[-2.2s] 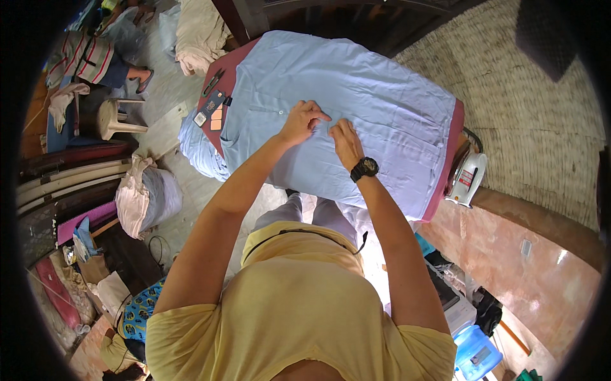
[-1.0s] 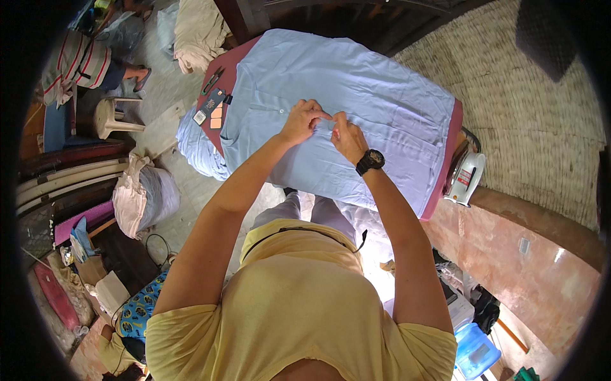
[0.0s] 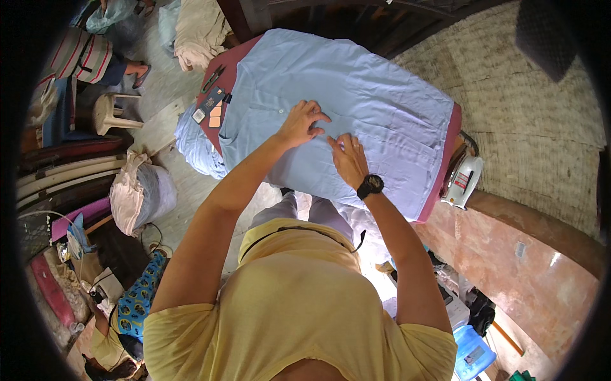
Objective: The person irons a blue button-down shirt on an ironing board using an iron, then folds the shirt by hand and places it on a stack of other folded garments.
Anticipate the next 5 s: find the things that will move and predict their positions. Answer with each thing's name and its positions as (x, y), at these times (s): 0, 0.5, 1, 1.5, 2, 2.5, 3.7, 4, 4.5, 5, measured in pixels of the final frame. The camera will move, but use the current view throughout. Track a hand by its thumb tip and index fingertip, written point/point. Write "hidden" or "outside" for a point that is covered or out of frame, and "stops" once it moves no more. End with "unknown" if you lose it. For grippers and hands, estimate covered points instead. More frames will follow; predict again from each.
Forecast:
white clothes iron: (463, 181) (463, 181) (463, 181) (463, 181) (463, 181) (463, 181) (374, 150) (368, 150) (366, 149) (352, 145)
left hand: (323, 132)/(328, 122) (326, 134)/(329, 121) (323, 140)/(333, 127) (338, 163)/(338, 140) (341, 168)/(342, 143) (341, 167)/(341, 143) (339, 165)/(337, 142) (331, 162)/(326, 144) (311, 128)/(318, 118) (305, 131)/(304, 117)
right hand: (337, 153)/(333, 143) (353, 147)/(351, 142) (345, 134)/(339, 127) (349, 138)/(348, 120) (379, 127)/(384, 124) (374, 127)/(378, 126) (362, 155)/(379, 142) (356, 156)/(373, 145) (353, 156)/(368, 142) (340, 152)/(355, 138)

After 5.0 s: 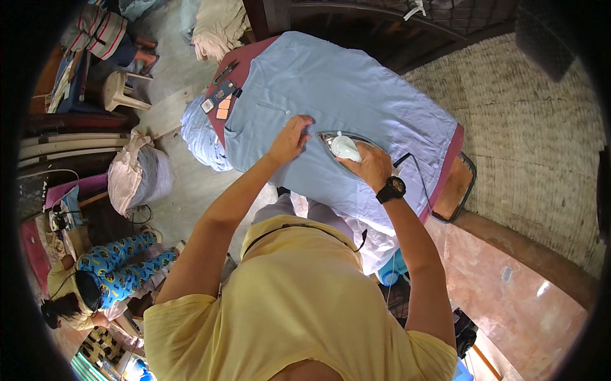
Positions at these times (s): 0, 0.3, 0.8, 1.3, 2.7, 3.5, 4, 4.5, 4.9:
light blue button-down shirt: (334, 118) (334, 117) (336, 118) (336, 118) (343, 126) (344, 126) (345, 124) (344, 123) (344, 115)
white clothes iron: (351, 152) (351, 152) (356, 157) (358, 160) (375, 175) (375, 160) (372, 164) (367, 161) (354, 145)
left hand: (308, 134)/(309, 120) (254, 109)/(248, 106) (267, 104)/(257, 100) (266, 94)/(258, 96) (262, 93)/(253, 94) stops
right hand: (339, 158)/(356, 146) (338, 158)/(353, 145) (342, 163)/(359, 155) (346, 160)/(363, 164) (366, 176)/(379, 176) (369, 156)/(379, 158) (365, 160)/(377, 166) (358, 157)/(370, 160) (342, 146)/(358, 149)

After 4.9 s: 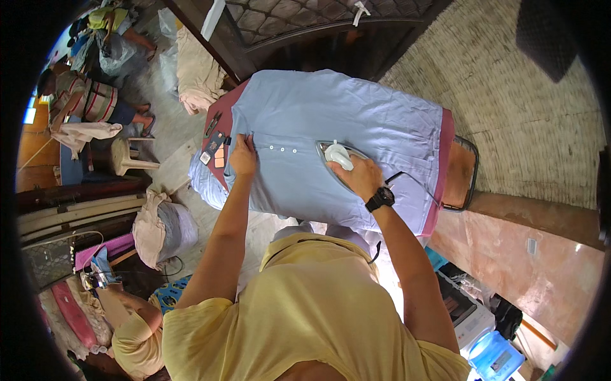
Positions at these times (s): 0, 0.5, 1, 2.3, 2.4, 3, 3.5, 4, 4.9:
white clothes iron: (345, 163) (338, 160) (382, 179) (356, 163) (353, 161) (338, 159) (280, 167) (273, 175) (289, 187)
left hand: (251, 136)/(244, 139) (254, 136)/(245, 135) (338, 169)/(347, 159) (249, 156)/(241, 153) (249, 153)/(242, 150) (254, 135)/(246, 139) (248, 151)/(242, 144) (249, 149)/(241, 145) (264, 152)/(265, 135)
right hand: (331, 167)/(349, 165) (320, 166)/(337, 162) (370, 182)/(385, 179) (344, 173)/(358, 164) (341, 170)/(357, 163) (327, 169)/(342, 159) (265, 172)/(285, 172) (255, 176)/(272, 182) (276, 181)/(286, 191)

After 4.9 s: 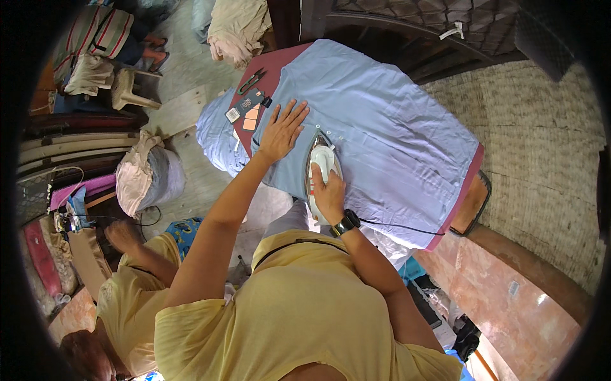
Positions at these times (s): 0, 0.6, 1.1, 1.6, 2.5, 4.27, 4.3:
white clothes iron: (324, 173) (321, 172) (330, 180) (333, 178) (404, 163) (483, 211) (479, 213)
right hand: (314, 165)/(317, 175) (311, 161)/(311, 172) (321, 166)/(321, 176) (328, 159)/(325, 174) (383, 163)/(394, 155) (458, 214)/(466, 215) (450, 216)/(458, 215)

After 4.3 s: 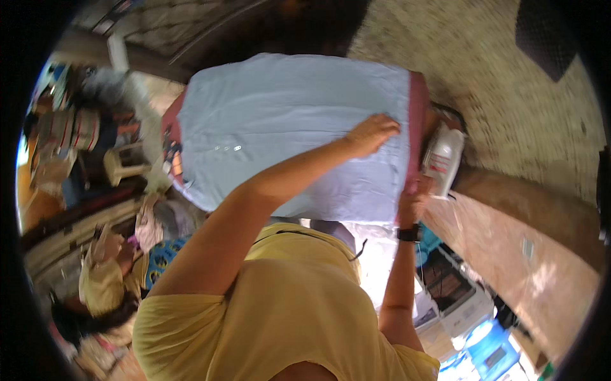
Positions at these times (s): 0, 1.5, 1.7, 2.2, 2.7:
left hand: (387, 146)/(400, 140) (363, 193)/(375, 174) (318, 191)/(323, 179) (198, 113)/(187, 108) (207, 106)/(204, 110)
right hand: (415, 178)/(427, 174) (387, 158)/(396, 144) (392, 159)/(400, 145) (408, 113)/(426, 116) (402, 110)/(411, 109)

